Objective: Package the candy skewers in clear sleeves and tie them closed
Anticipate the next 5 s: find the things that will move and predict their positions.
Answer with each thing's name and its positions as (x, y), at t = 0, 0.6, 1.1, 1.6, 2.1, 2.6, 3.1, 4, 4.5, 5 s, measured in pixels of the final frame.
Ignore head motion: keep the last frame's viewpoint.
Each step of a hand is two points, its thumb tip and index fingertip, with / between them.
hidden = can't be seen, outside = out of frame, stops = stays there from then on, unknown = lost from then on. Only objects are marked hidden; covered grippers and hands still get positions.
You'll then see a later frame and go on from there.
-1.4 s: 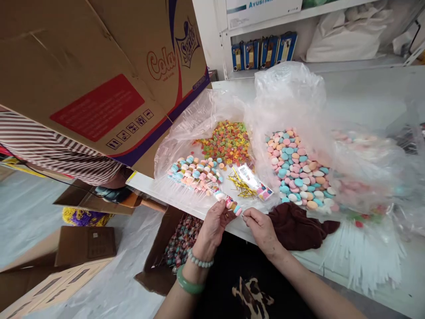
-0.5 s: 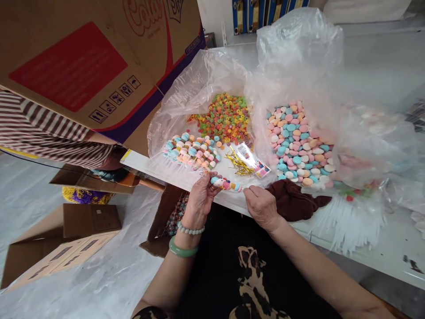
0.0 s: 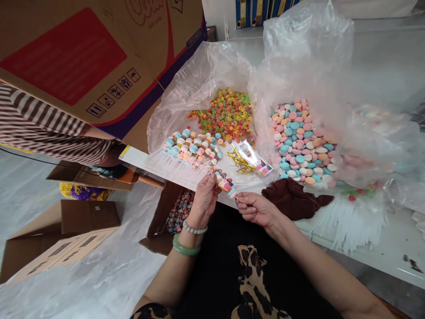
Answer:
marshmallow candy skewer: (223, 183) (220, 177) (220, 183) (221, 183) (221, 180) (219, 178) (219, 177) (218, 178) (214, 183) (236, 179)
clear printed sleeve: (219, 178) (217, 175) (218, 181) (220, 181) (219, 179) (217, 176) (217, 175) (217, 175) (211, 181) (237, 176)
left hand: (217, 173)/(221, 172) (221, 174)/(220, 174) (212, 170)/(214, 173) (218, 172)/(221, 177) (221, 176)/(224, 177) (230, 183)/(227, 178) (232, 184)/(232, 189) (226, 182)/(227, 195) (234, 192)/(236, 188) (235, 196)/(234, 204)
right hand: (238, 203)/(240, 200) (239, 195)/(240, 200) (239, 194)/(238, 200) (238, 192)/(236, 196) (234, 194)/(229, 190) (238, 198)/(233, 189) (237, 193)/(230, 189) (230, 196)/(230, 201) (230, 191)/(229, 202) (230, 180)/(235, 177)

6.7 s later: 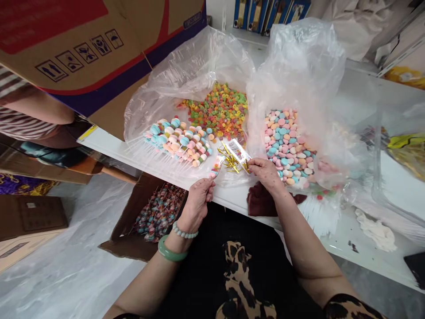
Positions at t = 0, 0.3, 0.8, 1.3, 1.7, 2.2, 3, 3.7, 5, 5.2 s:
marshmallow candy skewer: (215, 170) (216, 171) (221, 169) (221, 168) (236, 183) (234, 234) (244, 202) (225, 160) hidden hidden
clear printed sleeve: (216, 167) (217, 168) (222, 166) (222, 165) (238, 181) (238, 238) (247, 201) (226, 157) hidden hidden
gold twist tie: (246, 165) (245, 167) (217, 181) (217, 182) (222, 194) (216, 214) (223, 201) (216, 176) hidden hidden
left hand: (215, 176)/(213, 185) (217, 177)/(214, 185) (220, 181)/(217, 191) (218, 179)/(216, 187) (223, 188)/(223, 197) (219, 213)/(211, 215) (224, 195)/(219, 208) (215, 176)/(216, 174) (154, 183)/(160, 185) (174, 161)/(173, 168)
right hand: (250, 166)/(246, 167) (251, 165)/(246, 165) (223, 181)/(219, 185) (220, 185)/(221, 184) (220, 197)/(220, 191) (217, 218)/(217, 218) (224, 203)/(225, 207) (215, 171)/(218, 184) (197, 174)/(197, 178) (192, 170)/(192, 173)

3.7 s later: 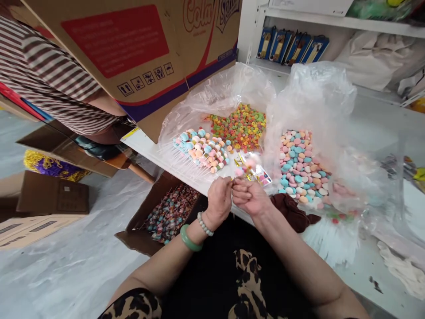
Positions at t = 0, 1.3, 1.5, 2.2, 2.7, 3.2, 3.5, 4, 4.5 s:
marshmallow candy skewer: hidden (214, 167) (213, 164) (245, 163) (258, 167) (245, 172) (238, 176) (234, 179) (234, 179)
left hand: (232, 183)/(232, 181) (179, 182)/(181, 185) (197, 165)/(195, 171) (230, 172)/(231, 175) (235, 146)/(234, 149) (241, 161)/(237, 159) (231, 163)/(229, 160) (226, 166)/(225, 164) (224, 164)/(223, 165)
right hand: (233, 178)/(235, 190) (215, 180)/(214, 183) (211, 175)/(211, 178) (243, 174)/(244, 181) (260, 180)/(260, 188) (254, 187)/(252, 192) (249, 190)/(247, 195) (247, 192)/(244, 196) (246, 192)/(244, 196)

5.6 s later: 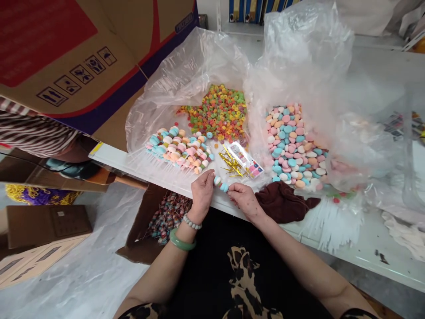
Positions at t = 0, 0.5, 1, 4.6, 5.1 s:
marshmallow candy skewer: (218, 182) (256, 153) (256, 149) hidden hidden
left hand: (213, 173)/(216, 172) (235, 182)/(237, 176) (255, 213)/(248, 199) unknown
right hand: (228, 194)/(229, 197) (253, 167)/(257, 166) (260, 161)/(262, 169) unknown

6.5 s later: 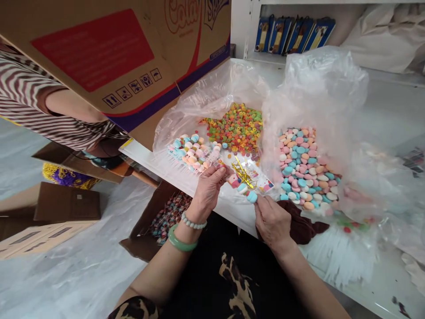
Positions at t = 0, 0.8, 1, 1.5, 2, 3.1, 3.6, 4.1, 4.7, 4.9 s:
marshmallow candy skewer: (242, 188) (245, 191) (246, 191) (243, 191) (241, 192) (241, 195) (240, 193) (238, 191) (234, 184) (234, 181)
clear printed sleeve: (220, 163) (231, 174) (231, 173) (228, 172) (226, 174) (229, 177) (230, 177) (227, 183) (228, 175) (231, 175)
left hand: (226, 167)/(226, 170) (236, 175)/(235, 174) (240, 179)/(240, 181) (236, 178)/(237, 180) (233, 176)/(235, 177) (234, 179)/(234, 183) (234, 180)/(236, 185) (234, 179)/(233, 187) (233, 178)/(232, 183) (238, 181)/(235, 188)
right hand: (258, 201)/(254, 199) (255, 206)/(255, 214) (254, 204)/(256, 213) (247, 206)/(243, 210) (252, 206)/(250, 210) (244, 212)/(240, 216) (247, 206)/(245, 213) (256, 205)/(251, 199) (250, 204)/(247, 209) (247, 203)/(244, 208)

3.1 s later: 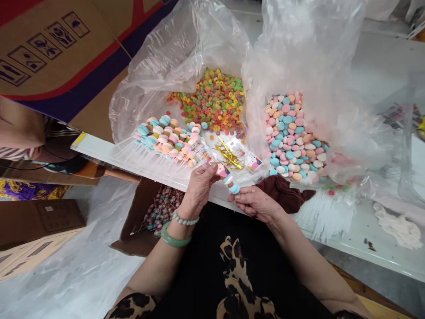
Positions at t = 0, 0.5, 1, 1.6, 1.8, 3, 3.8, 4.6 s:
marshmallow candy skewer: (228, 179) (228, 176) (225, 175) (219, 168) (219, 165) (215, 175) (198, 183) (207, 172)
clear printed sleeve: (212, 161) (213, 161) (211, 168) (210, 160) (214, 159) (210, 172) (195, 182) (207, 168)
left hand: (218, 164)/(219, 167) (218, 164)/(221, 168) (218, 163)/(219, 171) (216, 162)/(217, 168) (222, 165)/(221, 172) (223, 173)/(227, 173) (213, 182)/(216, 183) (213, 186)/(216, 195)
right hand: (233, 196)/(231, 200) (237, 188)/(236, 195) (246, 185)/(241, 180) (239, 186)/(236, 192) (236, 185)/(233, 191) (225, 187)/(226, 181) (216, 190)/(211, 188) (217, 185)/(219, 181)

